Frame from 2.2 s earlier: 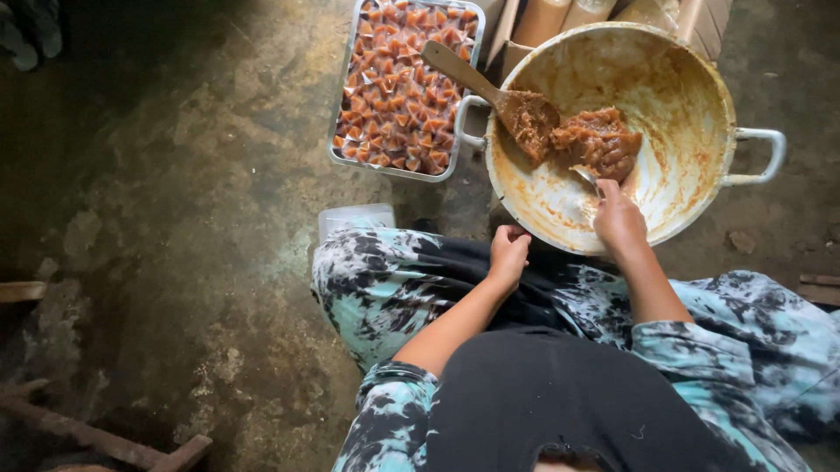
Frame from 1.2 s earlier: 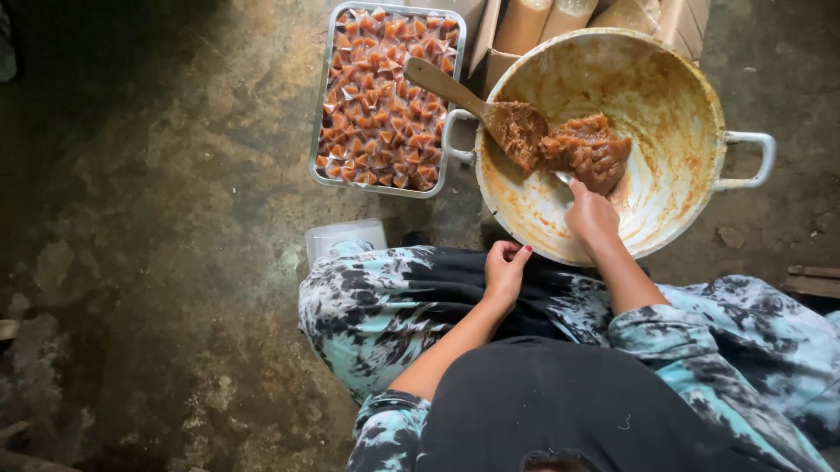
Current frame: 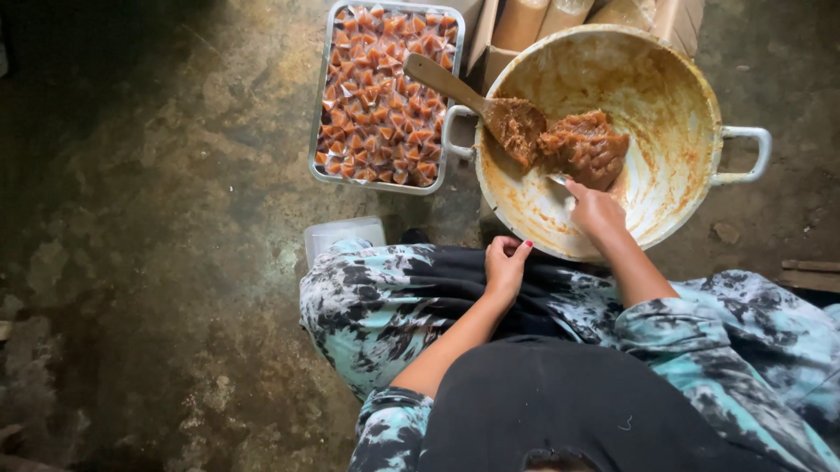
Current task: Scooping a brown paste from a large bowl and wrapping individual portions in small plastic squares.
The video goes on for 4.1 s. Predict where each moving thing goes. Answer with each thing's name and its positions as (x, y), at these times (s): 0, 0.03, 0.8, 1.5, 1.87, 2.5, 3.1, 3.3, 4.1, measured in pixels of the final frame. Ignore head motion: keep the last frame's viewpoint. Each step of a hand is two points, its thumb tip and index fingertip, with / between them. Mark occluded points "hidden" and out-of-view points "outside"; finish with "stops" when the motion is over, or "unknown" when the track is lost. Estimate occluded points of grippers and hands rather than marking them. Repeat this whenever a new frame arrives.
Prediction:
metal spoon: (559, 180) (559, 181) (572, 185) (558, 187) (555, 182) (559, 198) (595, 194) (602, 199) (643, 191)
small portion of brown paste: hidden hidden hidden hidden (545, 184) (544, 193) (577, 183) (584, 186) (628, 181)
left hand: (530, 242)/(518, 244) (530, 243)/(517, 245) (529, 244)/(516, 247) (530, 245)/(516, 247) (530, 246)/(516, 248) (538, 271)/(536, 272) (537, 335)/(528, 323) (533, 328)/(540, 315) (466, 206)/(467, 196)
right hand: (579, 202)/(566, 182) (580, 203)/(567, 184) (580, 200)/(573, 184) (580, 200)/(562, 185) (575, 200)/(563, 186) (590, 215)/(572, 201) (619, 222)/(607, 195) (623, 228)/(613, 201) (667, 229)/(659, 198)

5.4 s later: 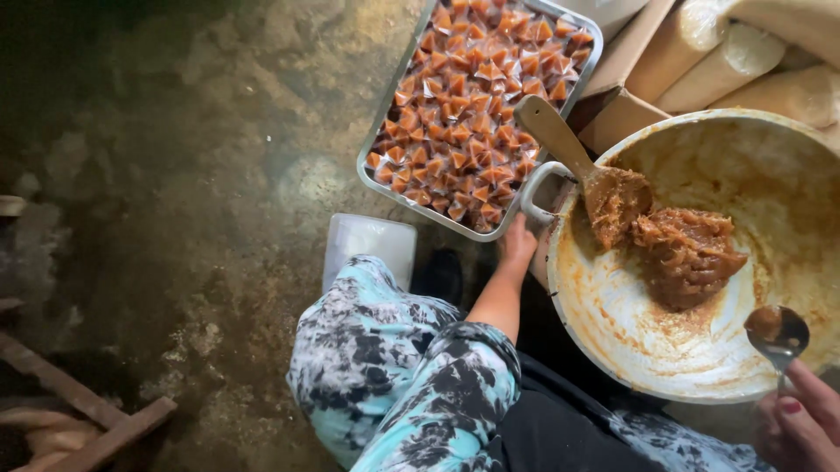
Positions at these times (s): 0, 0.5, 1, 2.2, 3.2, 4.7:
metal spoon: (778, 344) (790, 367) (802, 415) (806, 403) (772, 386) (772, 394)
small portion of brown paste: (765, 323) (775, 343) (788, 391) (793, 380) (759, 362) (755, 366)
left hand: (524, 231)/(524, 218) (443, 236)/(432, 235) (411, 146)/(382, 129) (430, 212)/(436, 205) (436, 218)/(437, 228) (560, 339)/(560, 337)
right hand: (791, 415)/(794, 354) (799, 442)/(811, 387) outside/(819, 426) (802, 463)/(819, 421) (775, 447)/(782, 393) (773, 454)/(777, 396)

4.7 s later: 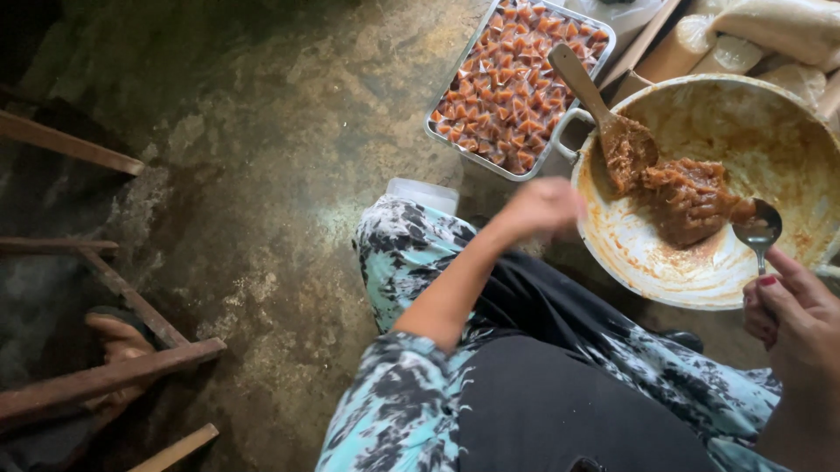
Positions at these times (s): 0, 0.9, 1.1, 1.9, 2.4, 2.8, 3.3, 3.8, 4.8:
metal spoon: (759, 232) (782, 267) (788, 267) (793, 259) (780, 200) (735, 154) (706, 161) (691, 162) (707, 147)
small clear plastic square: hidden hidden hidden hidden (657, 196) (680, 181) (685, 187) (678, 180) (670, 188)
small portion of brown paste: (743, 211) (753, 227) (747, 223) (744, 220) (759, 187) (716, 168) (697, 180) (689, 184) (672, 176)
left hand: (584, 205)/(584, 207) (558, 338)/(566, 322) (550, 343)/(567, 336) (572, 308)/(604, 304) (651, 189)/(664, 175) (660, 191)/(679, 162) (672, 193)/(685, 153) (661, 188)/(675, 145) (647, 188)/(667, 141)
right hand: (763, 280)/(764, 237) (769, 300)/(773, 265) (766, 299)/(771, 262) (758, 291)/(762, 257) (760, 264)/(774, 224) (716, 234)/(734, 194) (692, 234)/(713, 204) (692, 235)/(711, 207) (745, 231)/(742, 206)

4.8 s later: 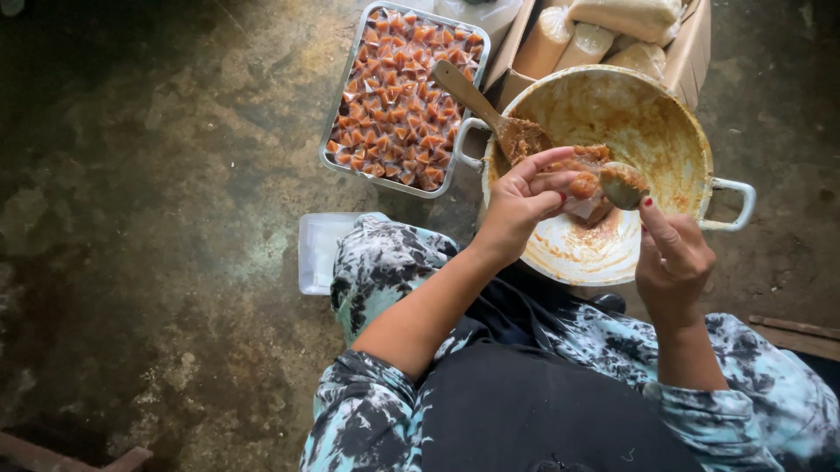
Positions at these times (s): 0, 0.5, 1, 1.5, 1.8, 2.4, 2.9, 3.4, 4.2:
metal spoon: (626, 189) (634, 162) (609, 259) (609, 259) (609, 259) (609, 259) (609, 259) (609, 259) hidden
small clear plastic square: (584, 197) (578, 198) (570, 195) (576, 211) (573, 211) (590, 200) (600, 218) (604, 226) (594, 218)
small portion of brown paste: (583, 185) (578, 187) (571, 187) (579, 205) (577, 210) (585, 198) (596, 217) (603, 223) (594, 218)
left hand: (563, 201)/(570, 151) (558, 204)/(568, 164) (553, 180)/(559, 169) (563, 192)/(566, 190) (562, 197)/(568, 191) (585, 200)/(591, 175) (581, 217)/(583, 209) (597, 234)/(611, 203) (590, 223)/(602, 192)
right hand: (654, 221)/(649, 204) (654, 211)/(643, 191) (599, 210)/(594, 188) (595, 215)/(593, 192) (607, 217)/(584, 193) (597, 223)/(613, 204) (624, 211)/(625, 204) (621, 220)/(623, 200) (615, 213)/(580, 174)

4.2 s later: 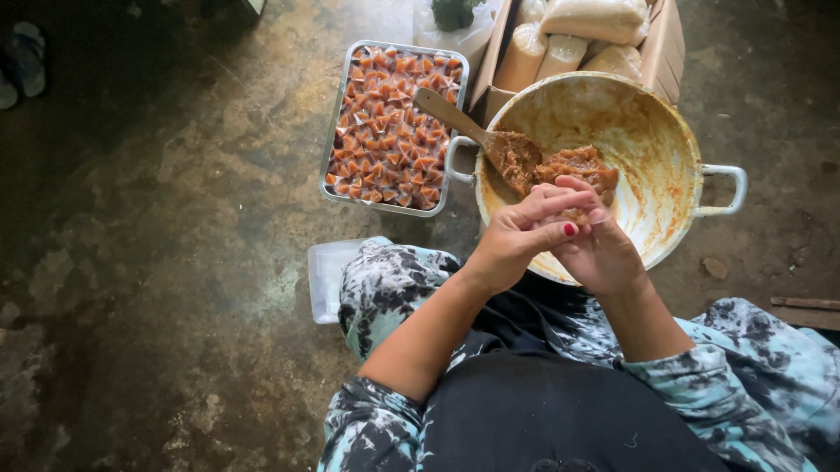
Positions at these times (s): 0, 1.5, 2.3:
small clear plastic square: (576, 219) (563, 230) (567, 231)
left hand: (571, 224)/(579, 194) (579, 238)/(580, 207) (555, 215)/(558, 211)
right hand: (596, 212)/(560, 179) (589, 215)/(553, 174) (588, 215)/(585, 218)

